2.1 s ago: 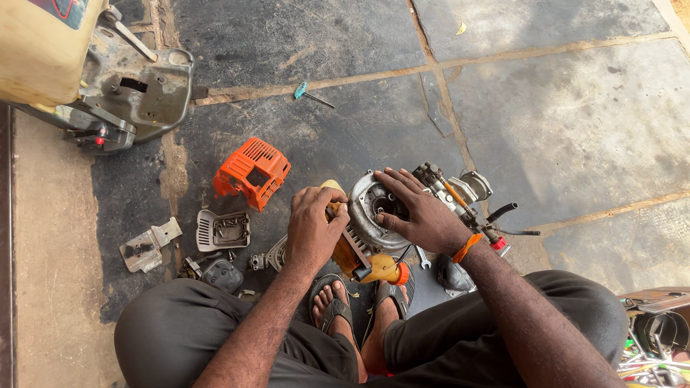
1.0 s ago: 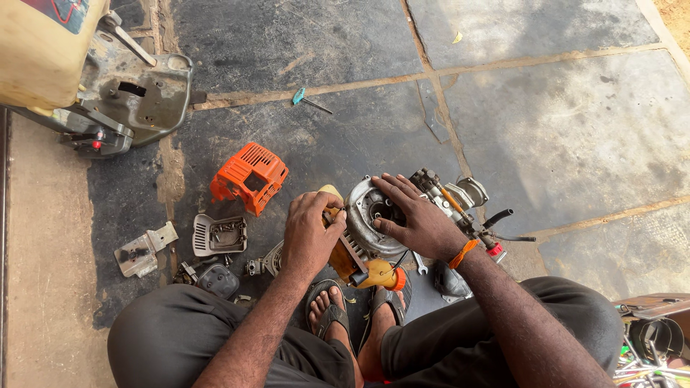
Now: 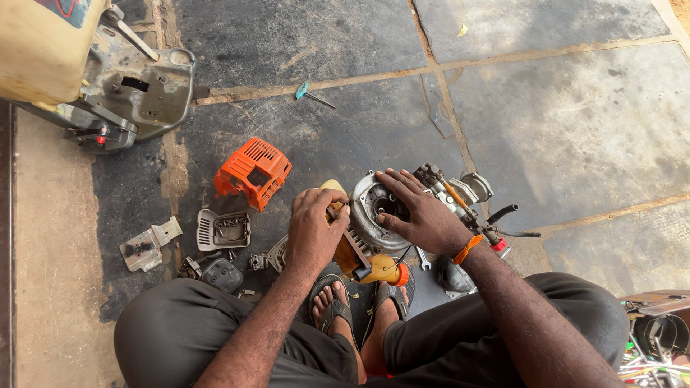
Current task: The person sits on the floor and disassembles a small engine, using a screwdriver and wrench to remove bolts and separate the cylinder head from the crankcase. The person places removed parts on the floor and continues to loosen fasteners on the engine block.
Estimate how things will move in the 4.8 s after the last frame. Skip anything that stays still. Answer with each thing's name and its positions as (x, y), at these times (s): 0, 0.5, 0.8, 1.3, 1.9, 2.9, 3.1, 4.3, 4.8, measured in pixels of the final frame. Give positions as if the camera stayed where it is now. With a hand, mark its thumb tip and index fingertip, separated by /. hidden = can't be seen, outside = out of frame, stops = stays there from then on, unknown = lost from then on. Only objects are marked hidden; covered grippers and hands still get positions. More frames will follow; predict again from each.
left hand: (346, 212)/(342, 199) (346, 211)/(339, 200) (345, 212)/(341, 201) (345, 214)/(341, 201) (346, 213)/(341, 201) (330, 201)/(335, 204) (373, 250)/(351, 234) (361, 251)/(355, 236) (357, 251)/(351, 238)
right hand: (379, 221)/(380, 175) (379, 219)/(381, 174) (380, 220)/(380, 175) (380, 220)/(381, 175) (380, 220)/(381, 174) (379, 221)/(381, 173) (379, 218)/(386, 168) (385, 220)/(408, 178) (379, 220)/(406, 177)

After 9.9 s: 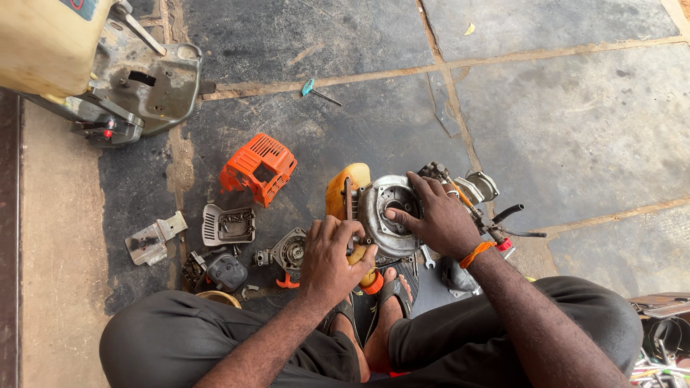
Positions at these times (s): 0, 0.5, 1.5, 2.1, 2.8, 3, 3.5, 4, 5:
left hand: (371, 251)/(359, 236) (368, 252)/(362, 234) (366, 252)/(362, 234) (372, 252)/(361, 240) (376, 254)/(364, 240) (377, 253)/(367, 237) (376, 227)/(364, 219) (352, 212)/(334, 218) (350, 209)/(337, 217)
right hand: (389, 217)/(411, 175) (389, 217)/(411, 175) (388, 219)/(410, 175) (388, 218)/(411, 176) (394, 222)/(411, 175) (398, 242)/(409, 197) (390, 265)/(398, 225) (375, 266)/(386, 229) (372, 262)/(385, 236)

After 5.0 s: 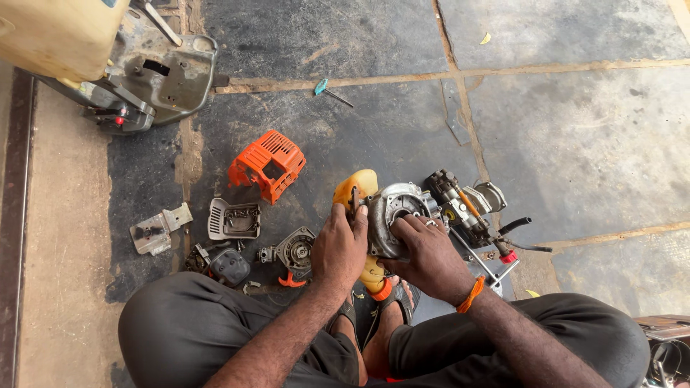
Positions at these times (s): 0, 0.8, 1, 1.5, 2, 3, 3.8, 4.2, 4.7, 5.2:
small metal engine with yellow fuel tank: (392, 224) (394, 225) (395, 225) (395, 225) (391, 223) (393, 226) (369, 221) (374, 222) (395, 221) (392, 219)
left hand: (362, 212)/(347, 220) (364, 212)/(350, 220) (363, 213)/(349, 219) (363, 208)/(350, 214) (369, 208)/(357, 210) (365, 206)/(356, 209) (328, 202)/(318, 212) (332, 205)/(322, 216) (370, 227)/(356, 238) (420, 247)/(397, 212)
right hand: (381, 267)/(395, 242) (402, 278)/(402, 181) (396, 277)/(389, 180) (392, 274)/(390, 178) (387, 274)/(378, 184) (388, 250)/(396, 173) (429, 213)/(424, 207) (431, 209)/(432, 204) (440, 192)/(433, 188) (438, 192)/(433, 183)

